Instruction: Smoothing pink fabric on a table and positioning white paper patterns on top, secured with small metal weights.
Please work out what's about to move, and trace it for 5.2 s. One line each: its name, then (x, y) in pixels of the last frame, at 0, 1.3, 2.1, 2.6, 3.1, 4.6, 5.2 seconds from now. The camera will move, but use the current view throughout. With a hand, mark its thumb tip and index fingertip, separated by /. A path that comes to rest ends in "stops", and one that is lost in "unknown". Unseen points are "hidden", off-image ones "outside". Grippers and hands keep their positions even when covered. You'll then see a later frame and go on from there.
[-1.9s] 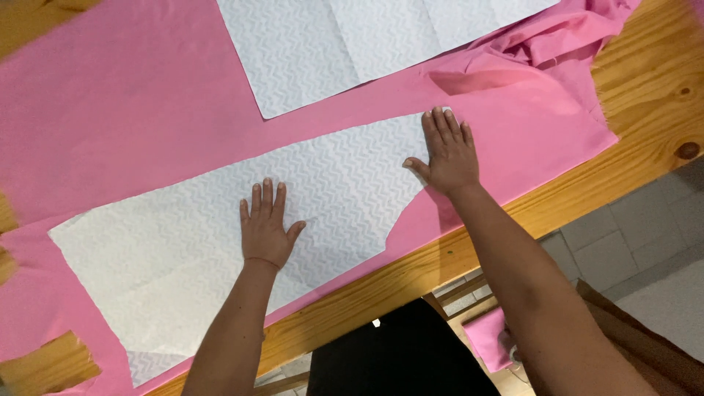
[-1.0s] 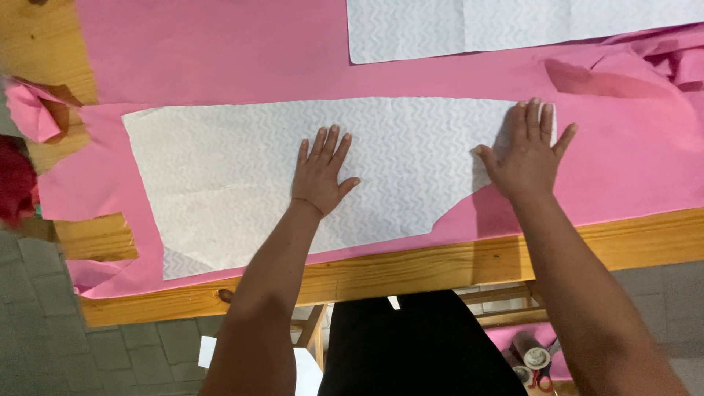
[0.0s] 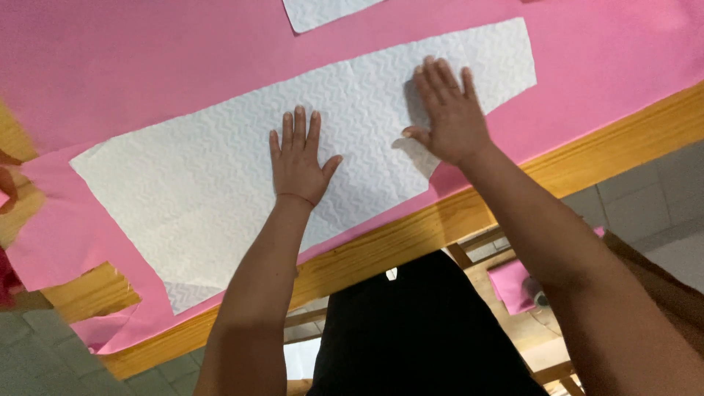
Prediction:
left hand: (341, 155)/(316, 115) (344, 154)/(314, 116) (267, 223)/(220, 207) (206, 258)/(166, 246) (198, 265)/(160, 250) (300, 222)/(269, 190) (352, 215)/(360, 185)
right hand: (401, 132)/(419, 70) (355, 183)/(373, 125) (344, 185)/(361, 130) (339, 189)/(366, 126) (345, 186)/(368, 124) (349, 187)/(369, 127) (353, 179)/(369, 127)

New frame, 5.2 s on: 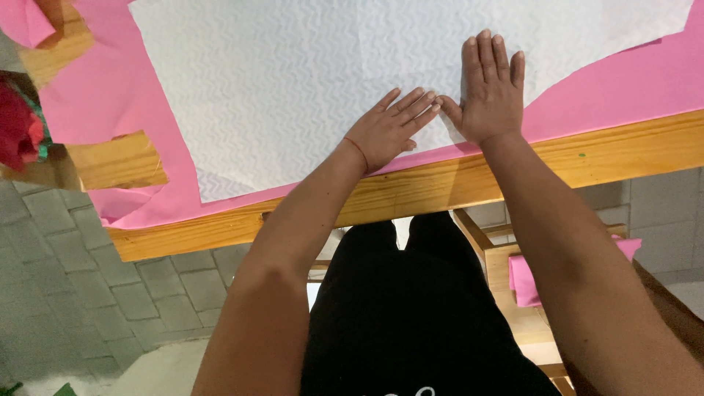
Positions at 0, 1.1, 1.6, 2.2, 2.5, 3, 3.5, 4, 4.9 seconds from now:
metal cylinder weight with dark center: hidden hidden (572, 294) (572, 294) (569, 293) (565, 292) (565, 302) (532, 157) outside
left hand: (414, 143)/(437, 107) (418, 153)/(437, 103) (411, 153)/(432, 106) (410, 159)/(423, 109) (409, 158)/(421, 105) (402, 154)/(418, 105) (410, 159)/(424, 112) (411, 164)/(429, 118) (413, 162)/(428, 121)
right hand: (436, 94)/(471, 39) (534, 31)/outside (580, 44)/outside (550, 175)/(609, 154) (561, 271)/(598, 294) (548, 282)/(579, 299) (563, 290)/(574, 313) (514, 177)/(563, 139) (579, 24)/outside

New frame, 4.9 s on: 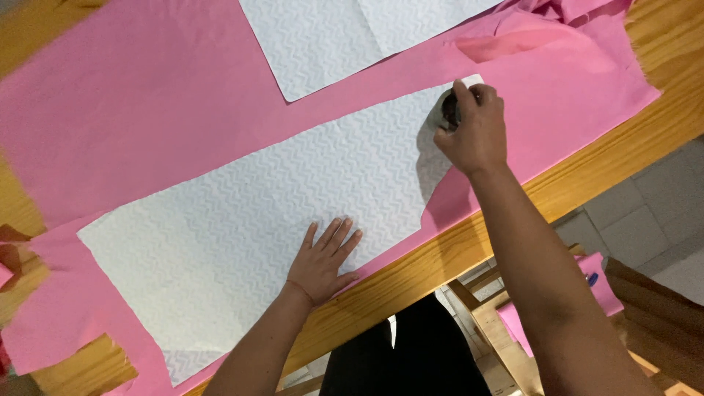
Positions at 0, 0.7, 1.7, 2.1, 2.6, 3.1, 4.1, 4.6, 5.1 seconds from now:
metal cylinder weight with dark center: (452, 108) (465, 99) stops
metal cylinder weight with pale center: (567, 305) (567, 305) (566, 310) (553, 301) (362, 217) (373, 190) (222, 252) (155, 288) (152, 290)
left hand: (361, 275)/(361, 234) (356, 275)/(351, 230) (341, 274)/(341, 228) (355, 267)/(352, 225) (366, 280)/(358, 227) (351, 255)/(353, 228) (195, 311)/(151, 292) (181, 315)/(134, 298) (188, 322)/(145, 305)
right hand: (441, 135)/(456, 84) (554, 309)/(561, 300) (555, 314)/(586, 306) (535, 316)/(577, 286) (361, 238)/(371, 190) (367, 207)/(380, 179) (222, 276)/(219, 226) (159, 311)/(146, 264) (181, 313)/(172, 262)

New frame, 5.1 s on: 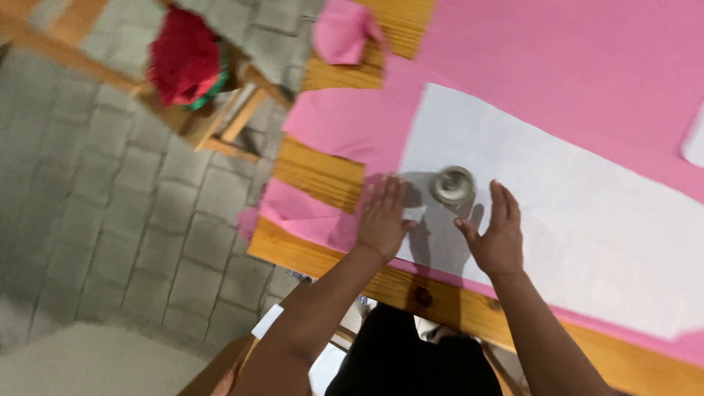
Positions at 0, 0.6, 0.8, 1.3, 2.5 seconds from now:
left hand: (414, 222)/(405, 182) (428, 267)/(426, 218) (445, 301)/(460, 250) (445, 302)/(460, 250) unknown
right hand: (456, 221)/(496, 184) (465, 273)/(507, 235) (472, 281)/(511, 242) (608, 347)/(667, 316) outside

